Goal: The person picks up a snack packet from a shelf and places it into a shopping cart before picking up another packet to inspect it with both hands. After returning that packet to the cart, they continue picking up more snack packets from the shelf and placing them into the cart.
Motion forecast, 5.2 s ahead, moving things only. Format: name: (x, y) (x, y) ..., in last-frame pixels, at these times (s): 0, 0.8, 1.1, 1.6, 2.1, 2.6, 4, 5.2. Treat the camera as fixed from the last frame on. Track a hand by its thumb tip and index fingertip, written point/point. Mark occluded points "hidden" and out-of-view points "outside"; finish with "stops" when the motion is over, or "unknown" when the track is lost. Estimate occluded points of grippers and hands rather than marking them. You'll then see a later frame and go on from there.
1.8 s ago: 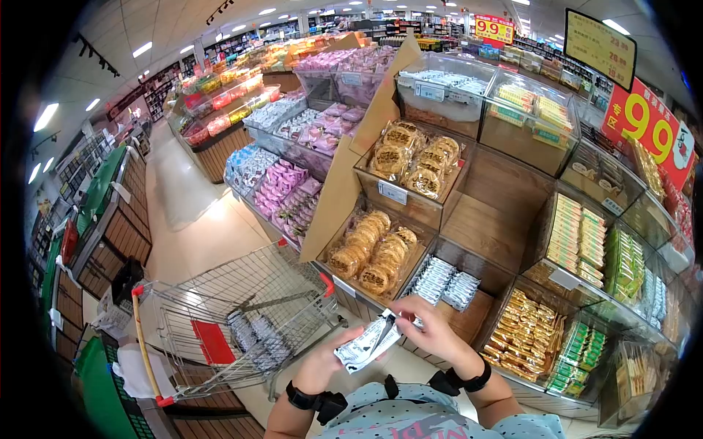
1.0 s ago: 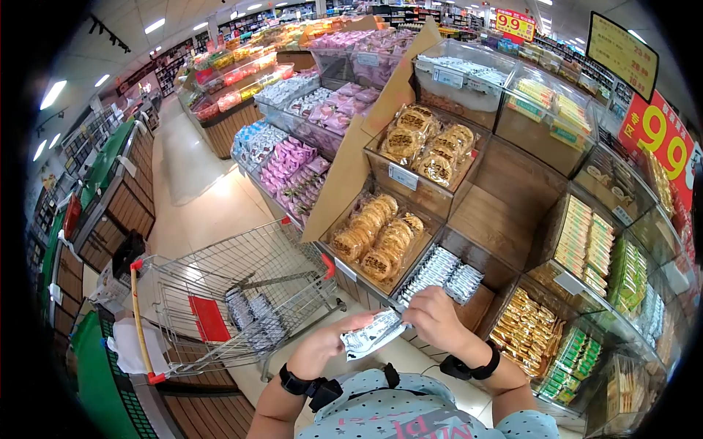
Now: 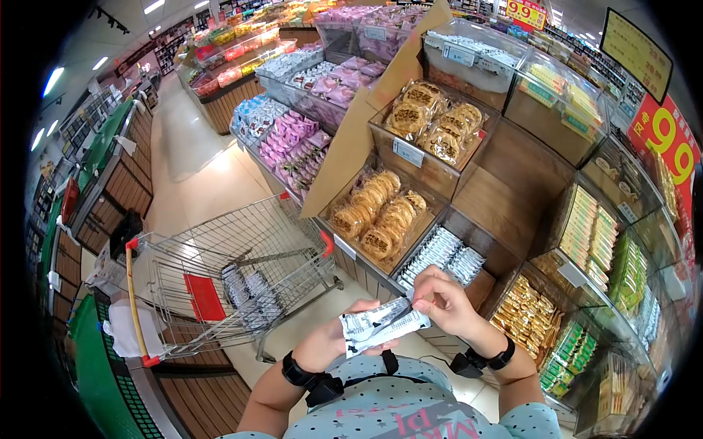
white and black snack packet: (383, 325) (390, 302) (381, 314) (386, 329) (380, 322) (376, 336) (382, 338) (379, 327)
left hand: (364, 317)/(388, 318) (370, 317)/(374, 299) (357, 325)/(360, 311) (362, 330)/(363, 324) (354, 328)/(353, 322) (347, 326)/(353, 323) (343, 351)/(351, 349) (351, 339)/(345, 334)
right hand: (413, 309)/(416, 305) (423, 292)/(426, 289) (405, 305)/(410, 303) (405, 316)/(409, 311) (398, 317)/(404, 312) (403, 322)/(407, 319) (412, 341)/(414, 338) (409, 325)/(414, 321)

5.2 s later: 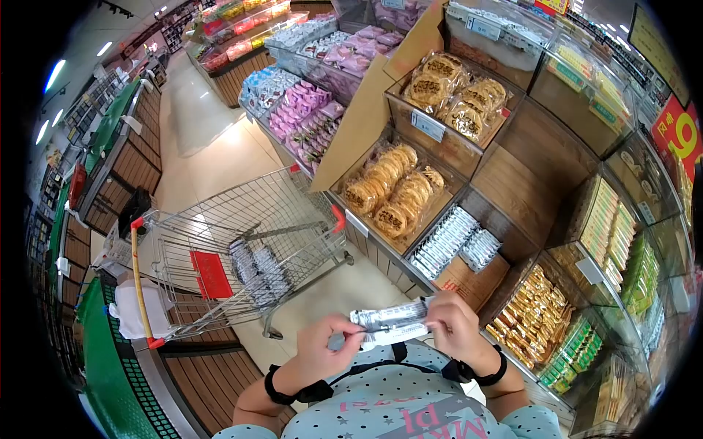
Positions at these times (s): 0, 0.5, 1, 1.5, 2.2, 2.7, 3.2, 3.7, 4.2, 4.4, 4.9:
white and black snack packet: (392, 323) (385, 334) (380, 335) (381, 323) (401, 315) (405, 305) (387, 292) (384, 290) (415, 296) (417, 288) (472, 258)
left hand: (360, 334)/(355, 330) (351, 326)/(348, 324) (350, 322)/(347, 320) (350, 310)/(349, 310) (370, 317)/(374, 308) (375, 313)/(373, 309) (357, 275)/(373, 259) (379, 294)/(384, 281) (403, 304)/(400, 300) (408, 303)/(405, 298) (377, 290)/(379, 286)
right hand: (425, 321)/(431, 318) (420, 323)/(426, 312) (409, 325)/(412, 317) (417, 329)/(409, 324) (428, 312)/(430, 301) (425, 300)/(415, 303) (409, 323)/(407, 324) (424, 292)/(427, 277) (411, 298)/(413, 291) (421, 287)/(422, 286) (471, 274)/(475, 269)

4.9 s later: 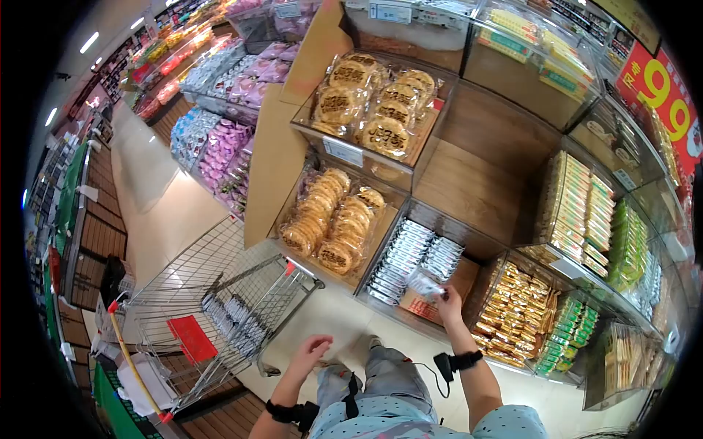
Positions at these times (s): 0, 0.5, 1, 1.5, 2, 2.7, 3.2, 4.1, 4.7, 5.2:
white and black snack packet: (426, 286) (433, 276) (430, 280) (398, 301) hidden hidden hidden hidden hidden hidden
white and black snack packet: hidden hidden hidden hidden (180, 312) (208, 294) (195, 290) (118, 397) (114, 411) (121, 417)
left hand: (329, 346)/(332, 340) (298, 371)/(303, 369) (278, 379)/(283, 377) (232, 384)/(234, 379) (184, 387)/(182, 382) (192, 364)/(190, 358) (191, 362)/(191, 358) (128, 401)/(124, 392) (127, 418)/(128, 418) (129, 423)/(131, 424)
right hand: (431, 297)/(435, 290) (437, 284)/(447, 281) (434, 286)/(450, 283) (327, 323)/(333, 314) (215, 321)/(217, 317) (227, 291)/(225, 289) (214, 292)/(214, 291) (135, 387)/(129, 388) (133, 398)/(127, 397) (131, 406)/(127, 400)

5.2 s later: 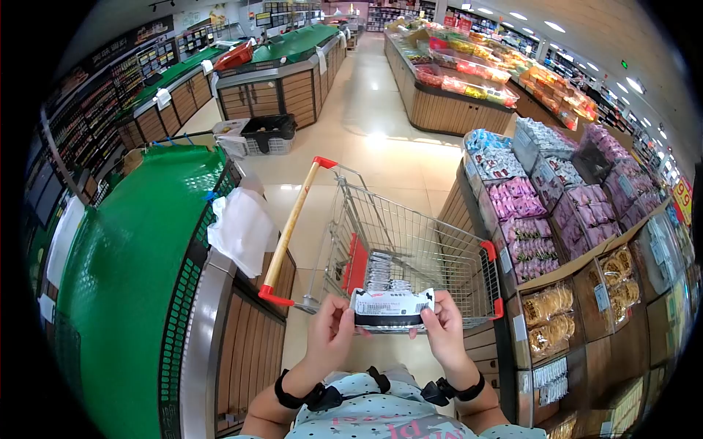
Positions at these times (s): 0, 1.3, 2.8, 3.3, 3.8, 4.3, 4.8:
white and black snack packet: (391, 309) (397, 322) (567, 384) (549, 394) (550, 391) (549, 393) (542, 397)
left hand: (353, 313)/(352, 315) (361, 326)/(360, 320) (435, 347)/(435, 344) (491, 352)/(487, 348) (483, 356)/(479, 352) (473, 360)/(470, 354) (417, 349)/(414, 329)
right hand: (422, 311)/(424, 301) (420, 333)/(424, 334) (557, 391)/(560, 392) (545, 400)/(549, 398) (543, 396)/(551, 390) (542, 397)/(549, 392) (555, 364)/(562, 360)

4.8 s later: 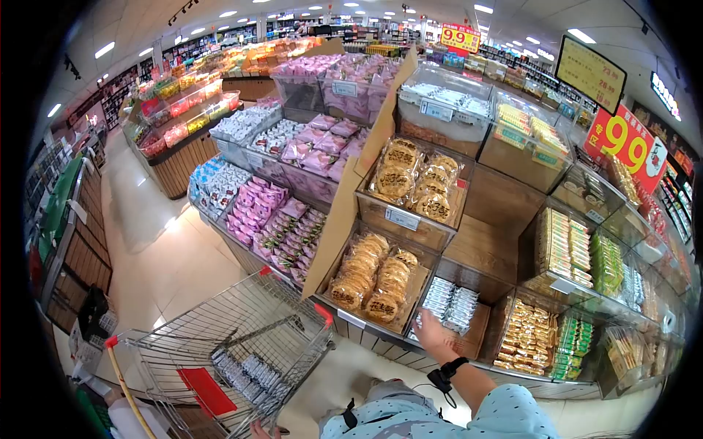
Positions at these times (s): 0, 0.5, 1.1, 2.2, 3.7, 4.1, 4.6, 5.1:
white and black snack packet: hidden hidden (209, 358) (233, 350) (198, 415) (223, 437) (338, 419) (521, 356)
left hand: (280, 429)/(260, 418) (222, 437)/(203, 426) (212, 427)/(202, 418) (216, 416)/(215, 411) (184, 422)/(198, 421) outside (309, 422)/(310, 426) (492, 358)/(493, 359)
right hand: (416, 322)/(420, 312) (329, 398)/(325, 388) (253, 380)/(252, 374) (248, 348)/(248, 349) (209, 405)/(199, 402) (255, 431)/(252, 430) (372, 419)/(373, 413) (546, 347)/(539, 356)

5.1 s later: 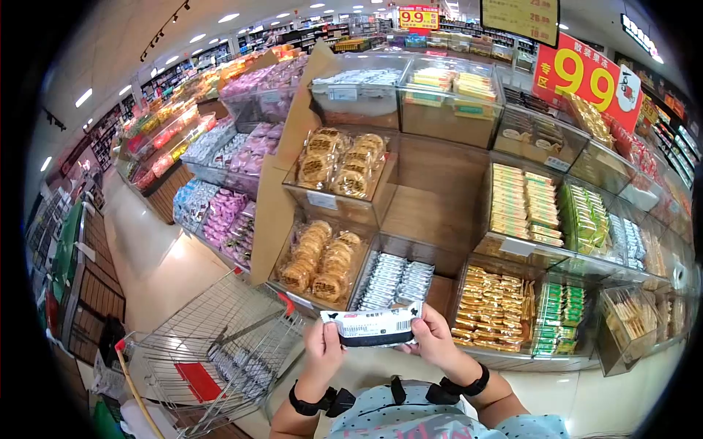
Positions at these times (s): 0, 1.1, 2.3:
white and black snack packet: (372, 326) (402, 306) (412, 300)
left hand: (329, 322)/(342, 325) (412, 321)/(406, 292) (409, 306)/(412, 311)
right hand: (411, 320)/(408, 331) (432, 302)/(431, 294) (415, 309)/(417, 303)

